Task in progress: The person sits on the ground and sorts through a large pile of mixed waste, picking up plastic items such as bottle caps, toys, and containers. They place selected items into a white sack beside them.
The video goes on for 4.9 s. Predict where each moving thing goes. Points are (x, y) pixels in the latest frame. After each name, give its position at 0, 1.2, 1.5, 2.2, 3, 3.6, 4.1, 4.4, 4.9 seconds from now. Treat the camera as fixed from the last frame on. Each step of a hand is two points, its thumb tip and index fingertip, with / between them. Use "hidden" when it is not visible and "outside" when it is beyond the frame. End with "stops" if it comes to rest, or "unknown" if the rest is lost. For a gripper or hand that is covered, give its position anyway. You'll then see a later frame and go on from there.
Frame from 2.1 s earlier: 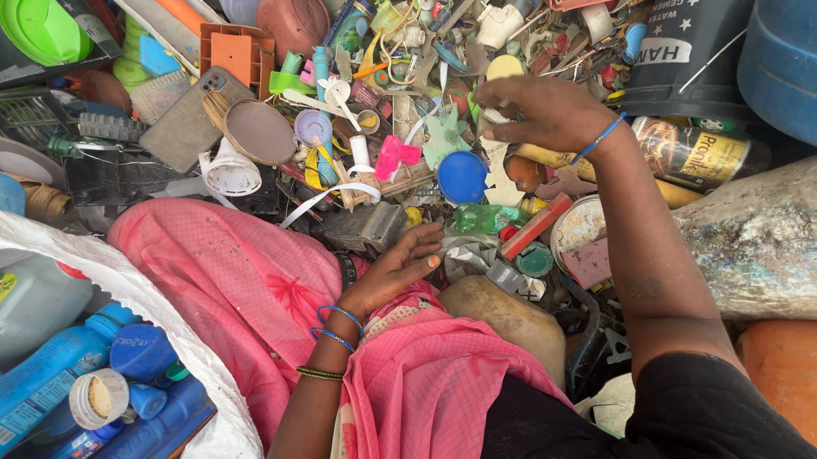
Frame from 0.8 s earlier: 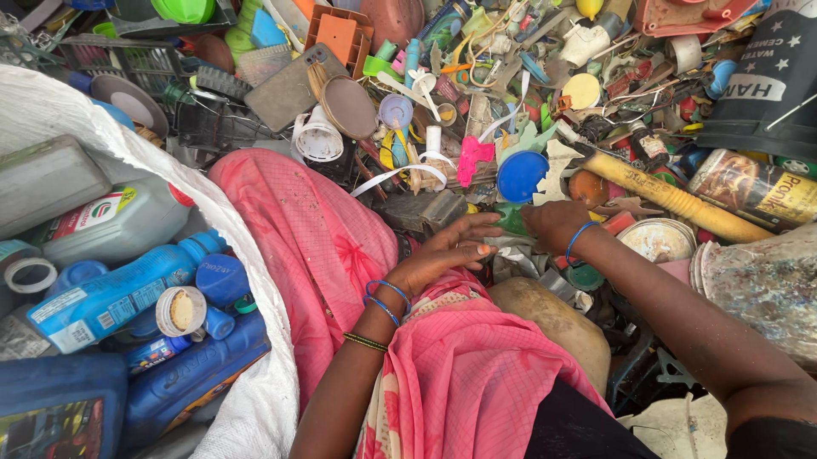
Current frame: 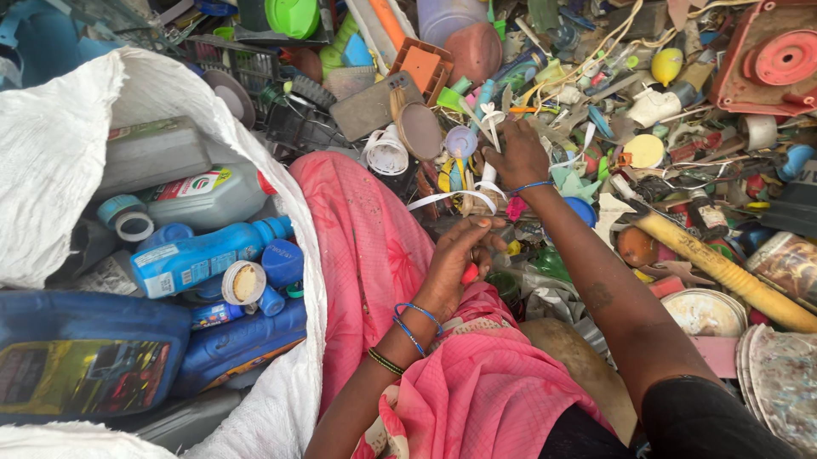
small maroon bottle with red cap: hidden (512, 124) (512, 124) (512, 124) (384, 113) (201, 293) (201, 293) (201, 293) (156, 253)
long flat white plastic handle: (474, 117) (268, 348) stops
white plastic pump nozzle: (492, 120) (295, 156) (295, 156) hidden hidden hidden hidden hidden hidden
left hand: (482, 222)/(498, 224) (75, 232)/(69, 219) (125, 227)/(107, 203) (180, 206)/(169, 192) (347, 205)/(315, 173) (346, 203)/(315, 166) (358, 202)/(318, 160) (355, 179)/(316, 151) (349, 182)/(304, 160)
right hand: (486, 152)/(496, 132) (532, 145)/(554, 106) (531, 171)/(563, 150) (526, 131)/(539, 133) (390, 143)/(376, 92) (490, 153)/(488, 134) (505, 130)/(521, 90) (242, 260)/(204, 224) (186, 277)/(164, 223)

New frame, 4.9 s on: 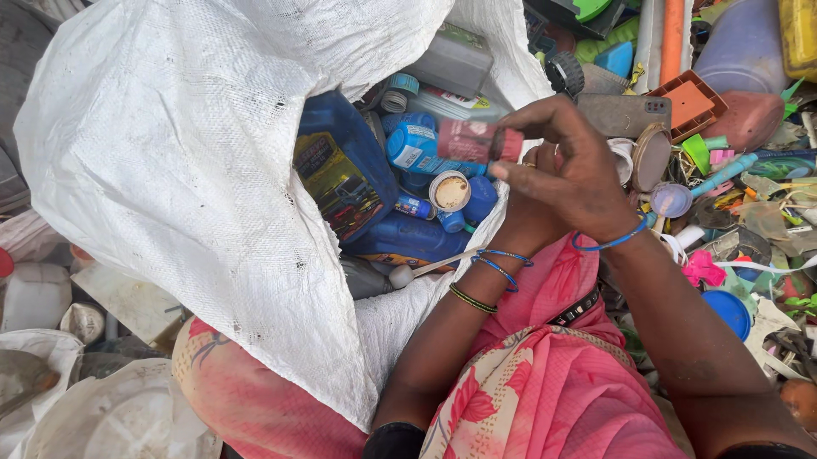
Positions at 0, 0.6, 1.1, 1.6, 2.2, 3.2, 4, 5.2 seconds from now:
small maroon bottle with red cap: (477, 142) (629, 153) (600, 182) (610, 197) outside (613, 184) (663, 251) (665, 248)
left hand: (594, 186)/(568, 146) (609, 142)/(617, 130) (580, 137)/(599, 165) (593, 166)/(615, 182) (585, 155)/(575, 105) (623, 196)/(615, 163) (687, 277)/(688, 233) (679, 285)/(685, 239)
right hand: (494, 172)/(509, 124) (628, 163)/(648, 152) (600, 189)/(628, 179) (639, 174)/(640, 181) outside (641, 163)/(653, 169) (645, 228)/(693, 229) (638, 242)/(678, 229)

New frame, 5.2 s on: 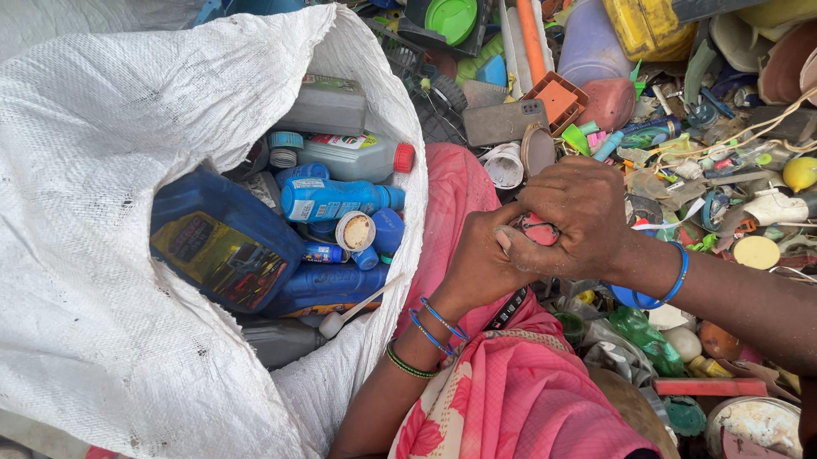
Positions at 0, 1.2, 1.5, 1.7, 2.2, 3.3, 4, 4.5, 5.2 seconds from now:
small maroon bottle with red cap: (534, 232) (458, 214) (478, 268) (462, 232) (490, 218) (558, 220) (562, 187) (576, 205) (686, 220)
left hand: (555, 260)/(549, 219) (495, 227)/(505, 159) (502, 299)/(536, 266) (498, 271)/(519, 248) (530, 238)/(536, 236) (595, 221)/(590, 219) (558, 208)/(554, 175) (571, 221)/(559, 188) (691, 253)/(684, 210)
right hand: (505, 237)/(533, 216) (485, 257)/(459, 214) (490, 316)/(460, 278) (496, 286)/(453, 242) (506, 270)/(471, 221) (536, 268)/(535, 210) (610, 199)/(604, 186) (569, 184)/(589, 197) (672, 195)/(717, 195)

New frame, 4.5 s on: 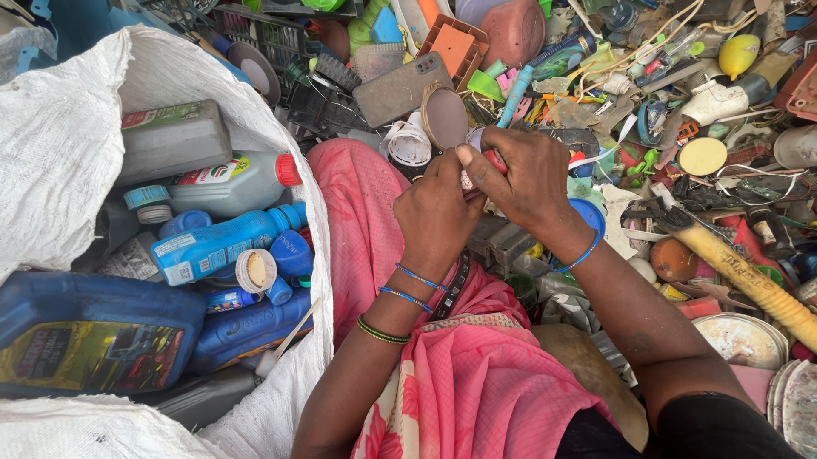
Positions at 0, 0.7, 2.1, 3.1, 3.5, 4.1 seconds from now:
small maroon bottle with red cap: (480, 170) (556, 188) (517, 97) (480, 168) (453, 166) (423, 197)
left hand: (482, 185)/(458, 154) (572, 222)/(557, 173) (342, 169)/(355, 152) (380, 187)/(404, 161) (377, 185)/(423, 159) (450, 216)/(424, 170)
right hand: (461, 151)/(491, 157) (527, 169)/(582, 153) (566, 68)/(554, 72) (510, 168)/(497, 128) (499, 135)/(489, 93) (438, 179)/(427, 154)

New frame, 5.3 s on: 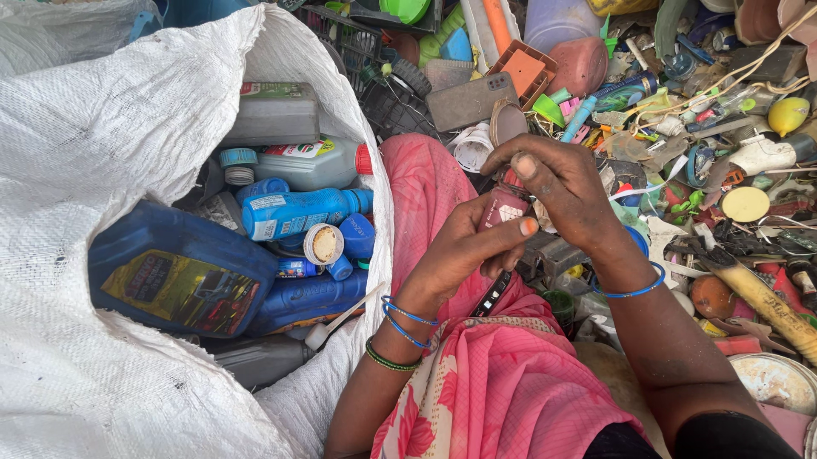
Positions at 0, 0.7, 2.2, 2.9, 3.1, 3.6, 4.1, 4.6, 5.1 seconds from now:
small maroon bottle with red cap: (507, 207) (495, 212) (496, 217) (498, 215) (498, 218) (504, 221) (518, 245) (514, 230) (456, 181)
left hand: (529, 224)/(526, 223) (515, 228)/(490, 209) (523, 257)/(525, 245) (524, 246)/(529, 248) (528, 239)/(540, 256) (524, 251)/(509, 235) (534, 277)/(522, 262) (534, 250)/(517, 225) (500, 184)/(450, 139)
right hand: (517, 158)/(495, 167) (471, 200)/(504, 184) (510, 219)/(486, 180) (523, 178)/(467, 165) (506, 181)/(441, 185) (501, 172)/(495, 188) (532, 210)/(535, 220) (517, 186)/(538, 203) (518, 176)/(497, 152)

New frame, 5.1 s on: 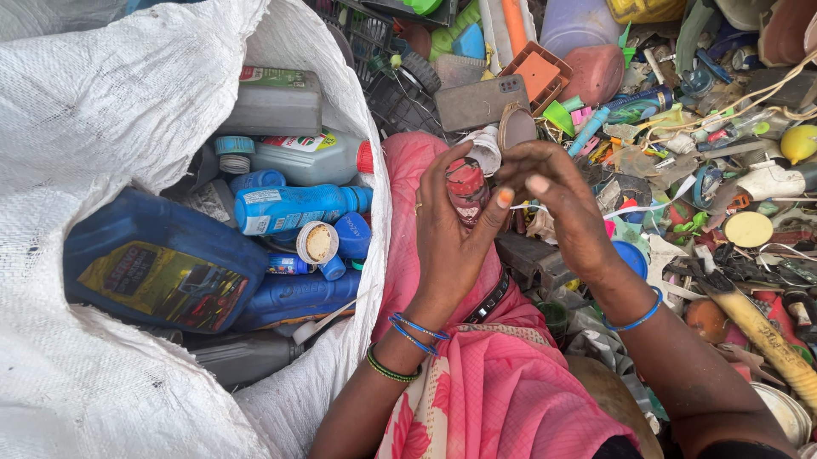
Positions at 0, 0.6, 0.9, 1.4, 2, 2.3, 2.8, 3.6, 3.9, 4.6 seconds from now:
small maroon bottle with red cap: (466, 191) (468, 244) (484, 283) (472, 250) (467, 241) (453, 220) (475, 184) (499, 217) (506, 241) (474, 204)
left hand: (512, 199)/(463, 147) (513, 272)/(523, 232) (523, 327)/(539, 285) (520, 239)/(489, 246) (501, 220)/(481, 232) (496, 201)/(475, 212) (493, 198)/(471, 153) (504, 233)/(490, 198) (515, 279)/(513, 244) (505, 224)/(483, 186)
right hand: (530, 191)/(510, 163) (491, 296)/(456, 266) (488, 305)/(460, 255) (467, 280)/(444, 231) (458, 251)/(459, 219) (444, 238)/(449, 205) (450, 228)/(450, 196) (473, 216)/(504, 200) (483, 241)/(511, 220) (526, 274)/(531, 234)

